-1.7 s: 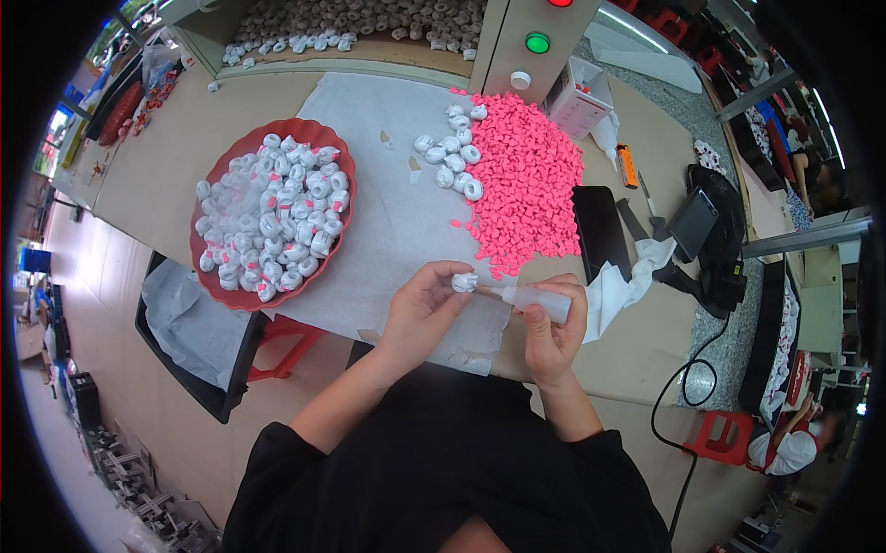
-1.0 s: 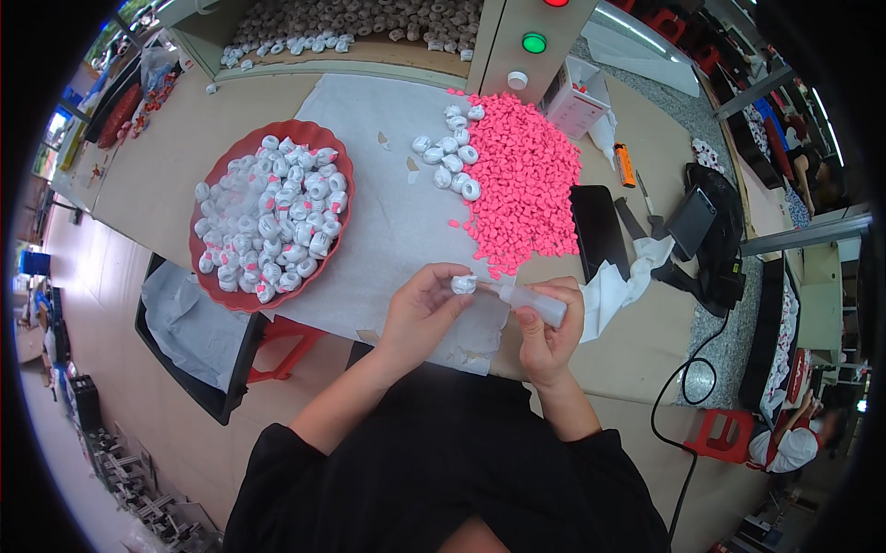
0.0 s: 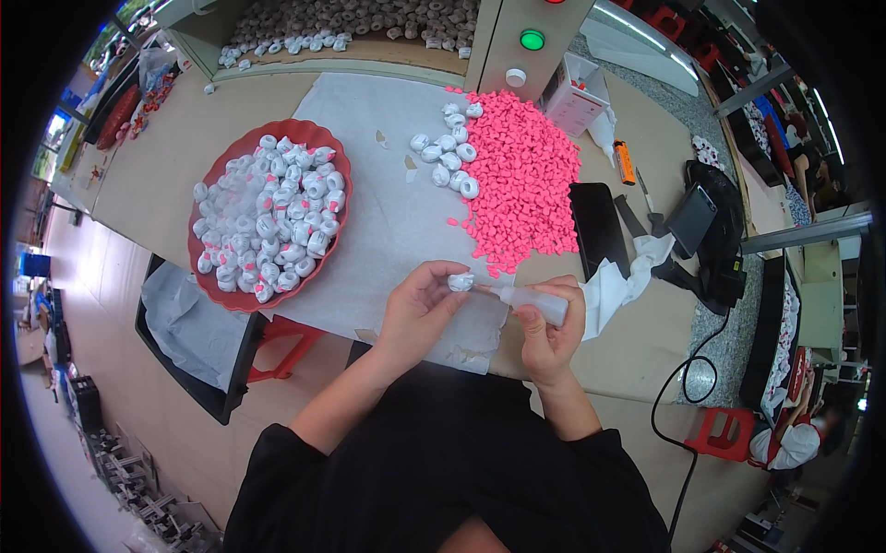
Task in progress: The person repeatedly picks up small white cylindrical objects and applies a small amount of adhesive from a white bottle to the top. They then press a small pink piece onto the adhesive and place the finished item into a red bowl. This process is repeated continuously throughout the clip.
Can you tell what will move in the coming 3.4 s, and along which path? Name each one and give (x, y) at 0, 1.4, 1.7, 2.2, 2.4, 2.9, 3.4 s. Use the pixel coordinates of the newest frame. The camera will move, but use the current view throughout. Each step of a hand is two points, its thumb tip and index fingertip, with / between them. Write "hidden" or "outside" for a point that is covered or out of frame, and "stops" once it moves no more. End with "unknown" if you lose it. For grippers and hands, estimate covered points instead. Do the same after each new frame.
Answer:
translucent white glue bottle: (534, 301) (477, 278) (524, 289) (520, 298) (519, 297) (511, 307) (504, 323)
small white cylindrical piece: (461, 282) (405, 298) (424, 296) (465, 296) stops
tiny pink piece: hidden hidden (478, 283) (473, 301) stops
left hand: (463, 297)/(466, 268) (412, 314)/(407, 284) (432, 312)/(427, 284) (463, 306)/(471, 284) (463, 308)/(471, 285) (463, 309)/(472, 289) (456, 304)/(469, 286)
right hand: (521, 306)/(536, 291) (465, 277)/(472, 267) (484, 282)/(482, 274) (484, 301)/(484, 287) (482, 302)/(483, 289) (473, 303)/(475, 296) (475, 311)/(475, 297)

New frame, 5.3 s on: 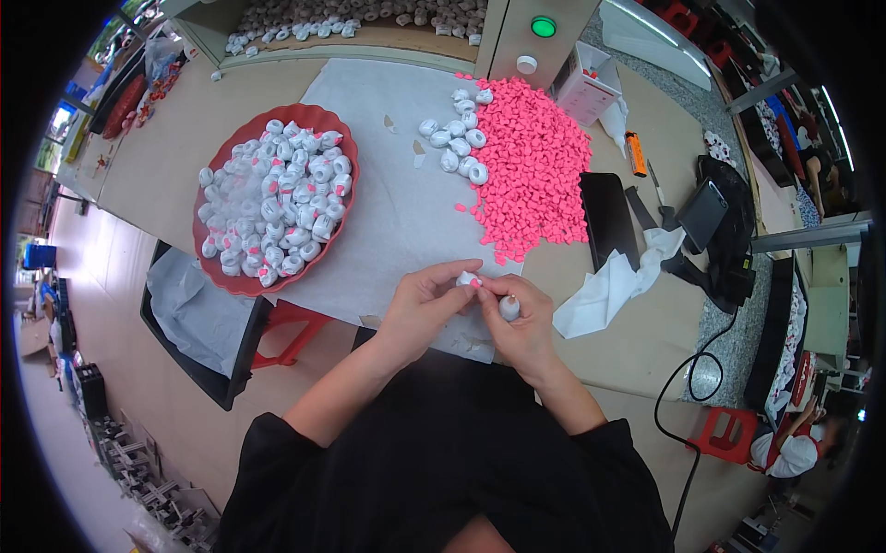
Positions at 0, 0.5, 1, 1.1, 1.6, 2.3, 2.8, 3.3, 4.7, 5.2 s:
translucent white glue bottle: (509, 308) (507, 312) (525, 298) (526, 298) (526, 315) (529, 289) (533, 280) (570, 277) (542, 294) (538, 297)
small white cylindrical piece: (450, 160) (450, 160) (450, 160) (450, 160) (450, 160) (450, 160) (458, 212) (465, 267) (470, 273) (470, 275)
left hand: (472, 289)/(482, 265) (471, 292)/(483, 268) (476, 295)/(480, 271) (475, 296)/(479, 272) (472, 301)/(484, 278) (310, 200)/(304, 177) (449, 173)/(453, 154) (471, 282)/(479, 248) (468, 289)/(471, 261) (468, 290)/(471, 262)
right hand: (481, 294)/(483, 286) (481, 298)/(485, 288) (491, 289)/(486, 284) (491, 289)/(486, 284) (491, 300)/(490, 287) (510, 293)/(521, 266) (534, 282)/(536, 255) (574, 277)/(579, 259) (530, 297)/(545, 278) (520, 302)/(542, 281)

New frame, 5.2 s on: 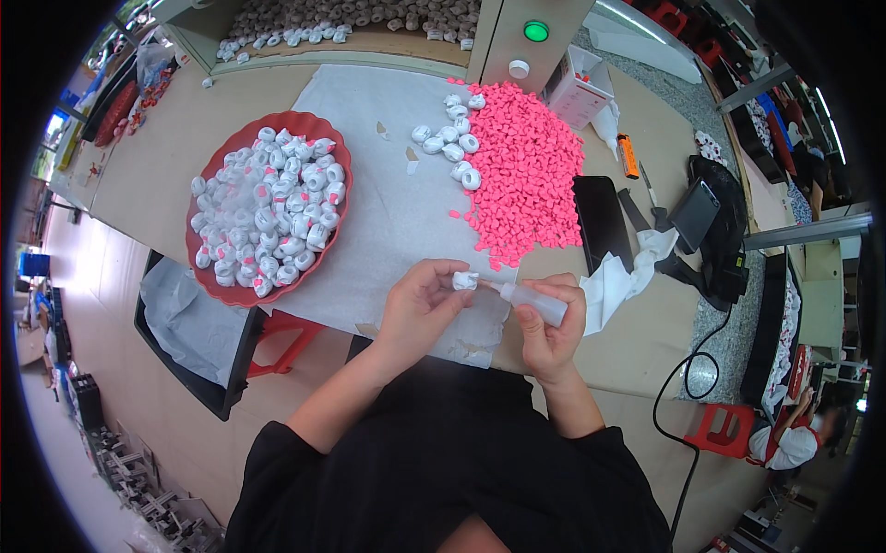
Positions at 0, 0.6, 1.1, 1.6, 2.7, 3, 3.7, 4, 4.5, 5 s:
translucent white glue bottle: (534, 301) (534, 304) (537, 302) (533, 303) (534, 302) (570, 282) (501, 219) (472, 223) (527, 282) (524, 293)
small white cylindrical piece: (465, 281) (463, 278) (462, 278) (463, 279) (464, 282) (465, 283) (426, 268) (427, 273) (458, 279) (475, 295)
left hand: (464, 296)/(466, 268) (466, 293)/(465, 267) (464, 293)/(462, 267) (462, 293)/(461, 267) (465, 295)/(464, 269) (465, 296)/(464, 272) (431, 282)/(427, 259) (432, 285)/(429, 261) (454, 291)/(459, 267) (467, 304)/(479, 286)
right hand: (516, 307)/(537, 285) (514, 309)/(539, 288) (518, 306)/(541, 287) (517, 309)/(536, 287) (515, 308)/(538, 287) (554, 291)/(572, 266) (484, 222)/(485, 199) (472, 226)/(466, 214) (482, 291)/(487, 277) (486, 302)/(492, 288)

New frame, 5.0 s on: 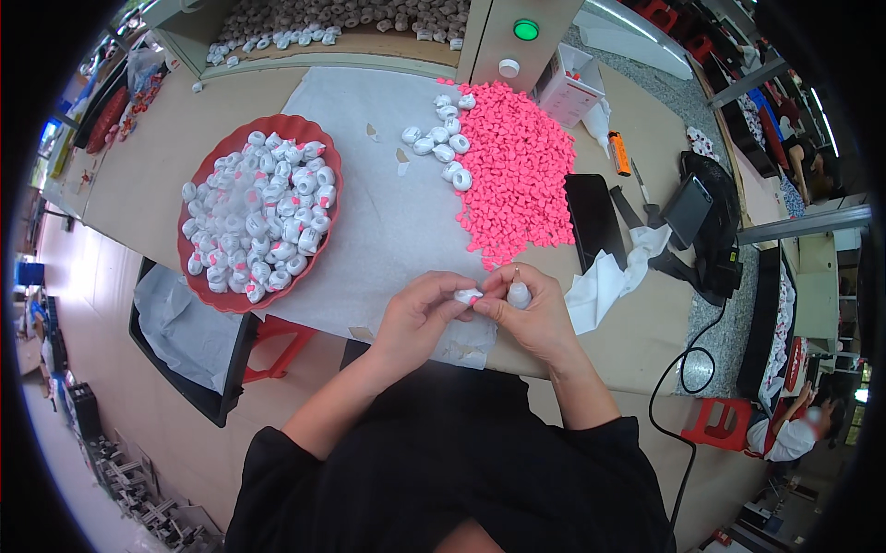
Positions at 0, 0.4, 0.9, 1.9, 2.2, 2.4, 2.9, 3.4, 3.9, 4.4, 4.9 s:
translucent white glue bottle: (518, 293) (511, 298) (512, 297) (508, 311) (501, 313) (523, 301) (532, 303) (519, 312) (509, 318) (527, 296) (528, 294)
tiny pink piece: (473, 301) (470, 297) (470, 294) (464, 300) (465, 297) (475, 292) (485, 293) (477, 293) (474, 294) (482, 282) (483, 282)
left hand: (461, 305)/(472, 287) (457, 302)/(470, 285) (459, 302)/(468, 282) (458, 304)/(467, 285) (458, 300)/(467, 281) (468, 304)/(473, 277) (480, 306)/(487, 275) (474, 300)/(486, 277) (471, 298)/(486, 280) (467, 281)/(483, 272) (467, 278)/(484, 274)
right hand: (479, 303)/(485, 289) (476, 300)/(478, 289) (472, 302)/(473, 293) (474, 307)/(471, 294) (475, 306)/(475, 295) (484, 298)/(482, 289) (494, 299)/(492, 285) (488, 302)/(487, 290) (483, 308)/(485, 295) (493, 287)/(488, 284) (495, 288)/(489, 285)

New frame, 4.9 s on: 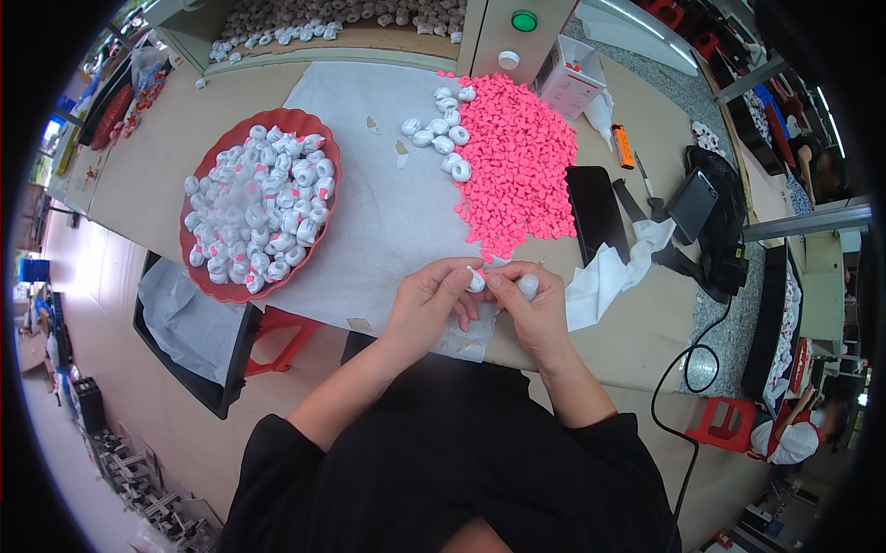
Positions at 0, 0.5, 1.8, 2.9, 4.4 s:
translucent white glue bottle: (527, 286) (520, 302) (529, 289) (533, 263) (542, 280)
small white cylindrical piece: (461, 170) (461, 170) (461, 170) (444, 170) (466, 260)
left hand: (465, 269)/(484, 266) (469, 287)/(480, 265) (469, 291)/(476, 266) (450, 183)/(455, 160) (468, 272)/(472, 249)
right hand: (493, 279)/(488, 277) (486, 291)/(481, 274) (492, 286)/(487, 269) (532, 269)/(540, 239) (529, 287)/(545, 267)

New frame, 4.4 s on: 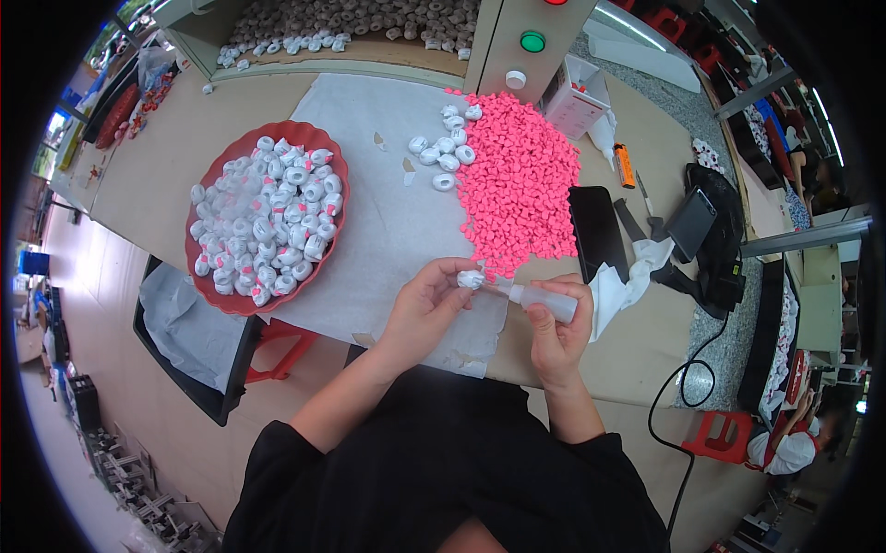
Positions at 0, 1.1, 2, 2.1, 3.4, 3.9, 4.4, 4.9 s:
translucent white glue bottle: (544, 300) (537, 305) (541, 306) (542, 307) (566, 285) (552, 280) (547, 270) (551, 278)
small white cylindrical piece: (471, 279) (470, 280) (469, 278) (469, 277) (476, 297) (452, 270) stops
left hand: (472, 291)/(476, 268) (472, 291)/(474, 270) (469, 291)/(473, 267) (469, 291)/(473, 267) (478, 306)/(482, 286) (454, 277)/(455, 256) (454, 279)/(456, 258) unknown
right hand: (531, 306)/(547, 287) (517, 311)/(543, 291) (522, 310)/(546, 292) (522, 310)/(546, 292) (549, 297)/(570, 263) (528, 276)/(530, 265) (535, 272)/(546, 271) (534, 275)/(537, 265)

